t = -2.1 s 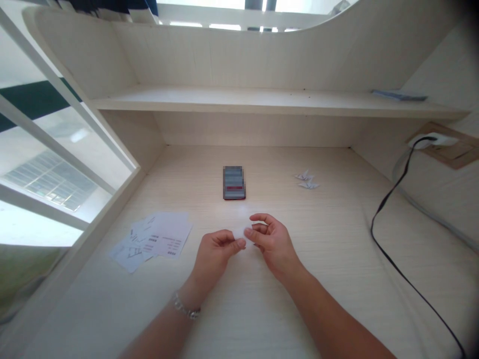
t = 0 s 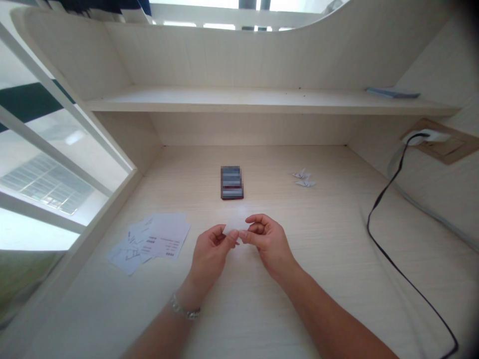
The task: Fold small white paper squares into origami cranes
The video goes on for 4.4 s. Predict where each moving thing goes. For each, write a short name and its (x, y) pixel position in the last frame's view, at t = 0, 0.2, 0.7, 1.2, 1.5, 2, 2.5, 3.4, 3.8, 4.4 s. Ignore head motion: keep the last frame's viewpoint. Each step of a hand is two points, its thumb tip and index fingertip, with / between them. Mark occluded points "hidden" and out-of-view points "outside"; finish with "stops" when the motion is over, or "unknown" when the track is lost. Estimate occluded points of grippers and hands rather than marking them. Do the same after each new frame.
left hand: (239, 233)/(240, 236) (240, 232)/(240, 234) (237, 232)/(237, 233) (235, 230)/(236, 233) (236, 231)/(236, 235) (240, 233)/(240, 236) (241, 235)/(239, 234) (235, 231)/(233, 234) (236, 232)/(234, 233) (221, 223)/(221, 230)
right hand: (241, 233)/(247, 222) (244, 230)/(250, 221) (255, 219)/(263, 216) (237, 232)/(239, 240) (239, 229)/(242, 235) (251, 219)/(251, 222) (241, 228)/(244, 231) (241, 228)/(242, 231) (242, 230)/(242, 232) (240, 233)/(243, 237)

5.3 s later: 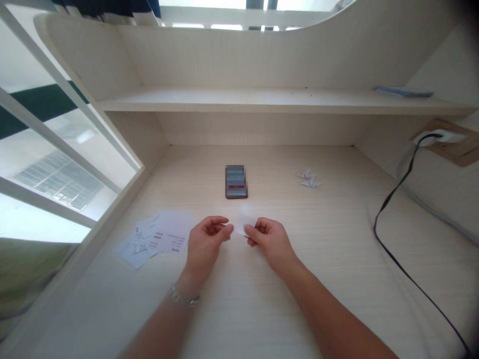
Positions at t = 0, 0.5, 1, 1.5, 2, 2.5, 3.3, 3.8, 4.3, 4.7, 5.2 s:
small white folded paper square: (239, 226) (241, 237) (241, 237) (242, 234) (239, 237) (244, 230) (244, 231) (244, 233) (250, 239) (247, 237) (245, 242)
left hand: (232, 227)/(226, 221) (244, 233)/(243, 235) (239, 229)/(237, 232) (244, 238)/(237, 229) (231, 226)/(233, 228) (241, 223)/(241, 225) (243, 232)/(242, 227) stops
right hand: (246, 227)/(251, 234) (244, 229)/(247, 237) (247, 226)/(248, 230) (247, 225)/(250, 231) (245, 230)/(248, 235) (251, 222)/(251, 227) (257, 240)/(246, 236) (257, 244)/(244, 238) (253, 237)/(249, 227) (252, 228)/(250, 229) (250, 235)/(245, 234)

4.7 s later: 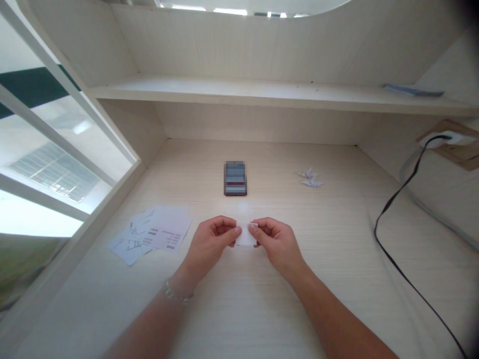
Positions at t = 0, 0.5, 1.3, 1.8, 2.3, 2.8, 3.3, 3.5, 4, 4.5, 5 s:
small white folded paper square: (245, 236) (243, 241) (242, 247) (239, 249) (243, 253) (243, 248) (241, 239) (241, 242) (241, 235) (248, 247) (246, 250)
left hand: (243, 229)/(240, 228) (242, 231)/(241, 229) (240, 239)/(242, 235) (238, 240)/(240, 238) (243, 242)/(245, 241) (240, 235)/(243, 229) (235, 230)/(238, 224) (236, 231)/(239, 226) (234, 226)/(236, 220) (244, 238)/(245, 235) (242, 240)/(247, 238)
right hand: (250, 228)/(248, 228) (248, 235)/(243, 233) (246, 241)/(242, 233) (249, 245)/(243, 238) (247, 244)/(247, 242) (247, 243)/(247, 238) (254, 201)/(250, 196) (243, 183)/(240, 180) (250, 214)/(243, 213) (251, 242)/(247, 239) (252, 245)/(248, 241)

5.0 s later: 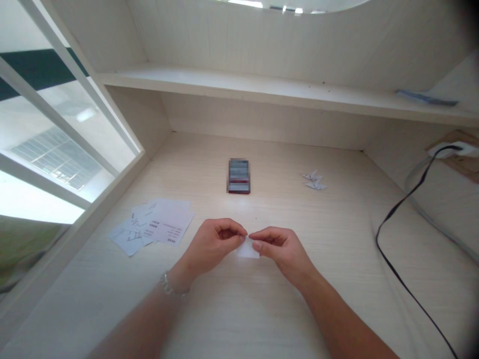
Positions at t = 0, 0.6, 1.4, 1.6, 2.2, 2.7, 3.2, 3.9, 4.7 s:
left hand: (244, 238)/(249, 236) (246, 238)/(250, 233) (248, 231)/(248, 223) (249, 233)/(247, 224) (249, 236)/(246, 225) (247, 231)/(246, 223) (249, 234)/(245, 224) stops

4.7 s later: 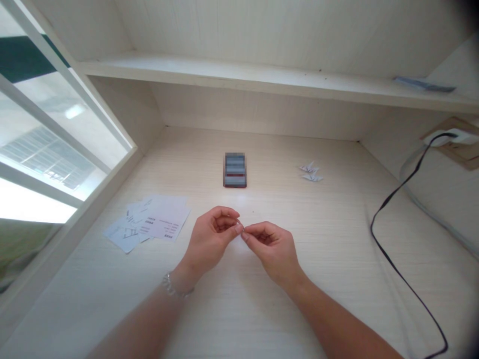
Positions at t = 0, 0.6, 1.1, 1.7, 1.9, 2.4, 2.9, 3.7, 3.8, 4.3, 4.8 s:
left hand: (243, 228)/(238, 218) (245, 229)/(236, 217) (242, 227)/(234, 215) (243, 226)/(236, 214) (243, 226)/(234, 213) (242, 224)/(233, 213) (243, 226)/(234, 215) (243, 225)/(231, 214) (241, 224)/(230, 214) (235, 218)/(222, 209) (237, 219)/(225, 210)
right hand: (245, 236)/(244, 233) (244, 235)/(243, 240) (242, 232)/(243, 241) (242, 231)/(245, 240) (242, 235)/(245, 243) (242, 235)/(246, 243) (243, 234)/(244, 241) (243, 235)/(246, 244) (243, 234)/(246, 244) (243, 234)/(244, 243) (245, 232)/(245, 239)

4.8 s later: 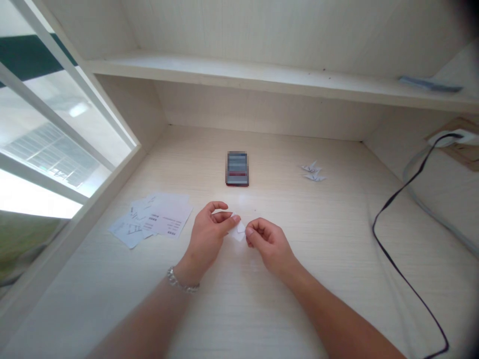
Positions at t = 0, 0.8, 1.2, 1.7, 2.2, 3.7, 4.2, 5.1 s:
small white folded paper square: (238, 231) (241, 235) (246, 237) (249, 260) (257, 250) (252, 237) (247, 235) (247, 236)
left hand: (240, 217)/(228, 208) (233, 210)/(229, 202) (246, 227)/(249, 232) (241, 250)/(245, 256) (240, 235)/(242, 242) (242, 224)/(245, 225) (248, 222)/(248, 225) (249, 220)/(249, 225)
right hand: (247, 230)/(248, 237) (247, 232)/(249, 237) (252, 230)/(251, 237) (250, 249)/(253, 253) (259, 239)/(262, 243) (256, 230)/(257, 235) (251, 228)/(248, 231) (250, 226)/(251, 233)

